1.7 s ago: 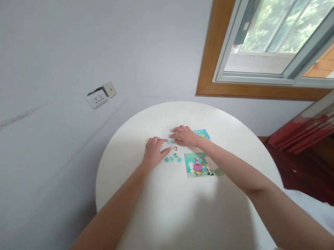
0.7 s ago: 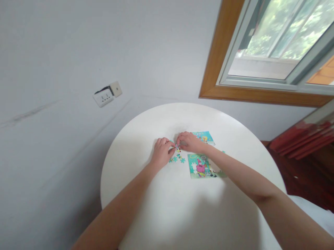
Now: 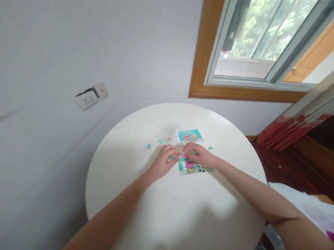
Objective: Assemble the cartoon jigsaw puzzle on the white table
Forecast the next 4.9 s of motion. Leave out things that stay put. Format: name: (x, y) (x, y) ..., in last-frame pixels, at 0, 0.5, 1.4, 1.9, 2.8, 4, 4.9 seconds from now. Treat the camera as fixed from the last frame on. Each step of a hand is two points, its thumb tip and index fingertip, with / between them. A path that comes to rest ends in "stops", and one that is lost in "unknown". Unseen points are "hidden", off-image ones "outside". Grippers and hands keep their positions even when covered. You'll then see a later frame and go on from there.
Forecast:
teal jigsaw piece: (182, 155) (185, 161) (186, 160) (185, 159) stops
teal jigsaw piece: (149, 146) (149, 146) (149, 146) (149, 146) hidden hidden (158, 154)
left hand: (180, 156)/(180, 157) (182, 159)/(182, 160) (183, 161)/(182, 158) (178, 152)/(177, 151) (153, 139)/(154, 136) (160, 153)/(162, 152) (159, 158)/(161, 156)
right hand: (183, 153)/(185, 158) (190, 158)/(189, 160) (192, 163)/(191, 166) (193, 163)/(187, 162) (191, 165)/(184, 164) (194, 162)/(185, 160) (179, 171)/(174, 161)

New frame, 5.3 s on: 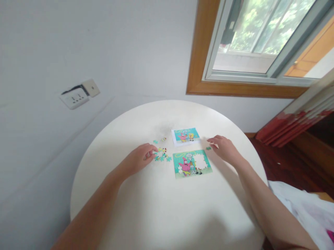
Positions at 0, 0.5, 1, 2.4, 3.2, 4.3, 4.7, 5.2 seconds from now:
teal jigsaw piece: (208, 148) (209, 148) (209, 148) (197, 153) (207, 143) stops
left hand: (154, 156)/(157, 153) (157, 154)/(161, 152) (158, 155)/(161, 153) (159, 154)/(161, 154) (158, 154)/(161, 154) (154, 152)/(157, 150) (154, 153)/(158, 149) (161, 154)/(162, 151)
right hand: (211, 145)/(205, 143) (212, 149)/(209, 149) (213, 149)/(210, 148) (202, 155)/(197, 157) (211, 143)/(206, 144) (192, 146)/(187, 146) (168, 151)/(165, 149) (167, 151)/(165, 152)

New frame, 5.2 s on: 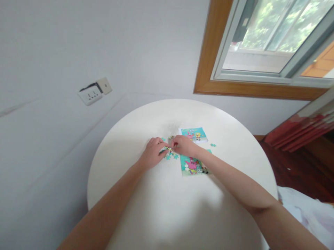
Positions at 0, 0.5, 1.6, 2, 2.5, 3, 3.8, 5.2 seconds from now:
yellow and black jigsaw piece: (171, 149) (177, 149) (206, 165) (205, 164) (208, 159) (210, 154) (205, 162) (206, 167)
left hand: (168, 151)/(169, 148) (176, 150)/(176, 151) (199, 180)/(206, 172) stops
right hand: (174, 148)/(172, 149) (179, 148)/(180, 150) (204, 162)/(206, 163) (205, 163)/(206, 164) (205, 158)/(208, 160) (210, 151)/(208, 152) (207, 160)/(207, 162) (207, 166)/(205, 166)

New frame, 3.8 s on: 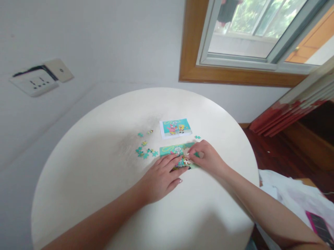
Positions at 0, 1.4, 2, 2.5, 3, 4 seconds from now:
right hand: (189, 156)/(189, 158) (189, 162)/(187, 162) (193, 162)/(185, 162) (197, 167)/(185, 162) (201, 162)/(187, 159) (200, 161)/(189, 161)

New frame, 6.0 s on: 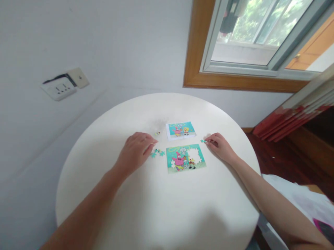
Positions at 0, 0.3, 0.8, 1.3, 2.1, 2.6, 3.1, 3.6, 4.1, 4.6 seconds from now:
yellow and green jigsaw piece: (152, 144) (152, 144) (152, 144) (152, 144) (152, 144) (168, 149) (193, 154) (191, 155) stops
left hand: (154, 146)/(158, 144) (144, 152)/(146, 149) (145, 154)/(146, 152) (144, 153)/(145, 148) (149, 146)/(150, 146) (165, 148)/(166, 151) (181, 170)/(189, 162) (183, 173)/(191, 165) stops
right hand: (206, 142)/(205, 141) (205, 142)/(200, 140) (153, 156)/(151, 152) (156, 146)/(153, 141) (155, 145)/(150, 143) (171, 147)/(171, 144) (198, 152)/(191, 153) (197, 153)/(192, 153) (195, 152)/(190, 153) (193, 154)/(190, 155)

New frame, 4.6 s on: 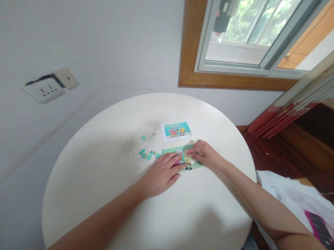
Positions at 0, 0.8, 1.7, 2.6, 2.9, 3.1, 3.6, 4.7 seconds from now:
yellow and green jigsaw piece: (187, 158) (187, 158) (191, 157) (194, 158) stops
right hand: (189, 155)/(186, 156) (188, 156)/(186, 158) (193, 154)/(191, 156) (194, 156)/(195, 157) (196, 156)/(195, 159) (195, 157)/(194, 160) (194, 157)/(194, 160) (196, 153)/(198, 157)

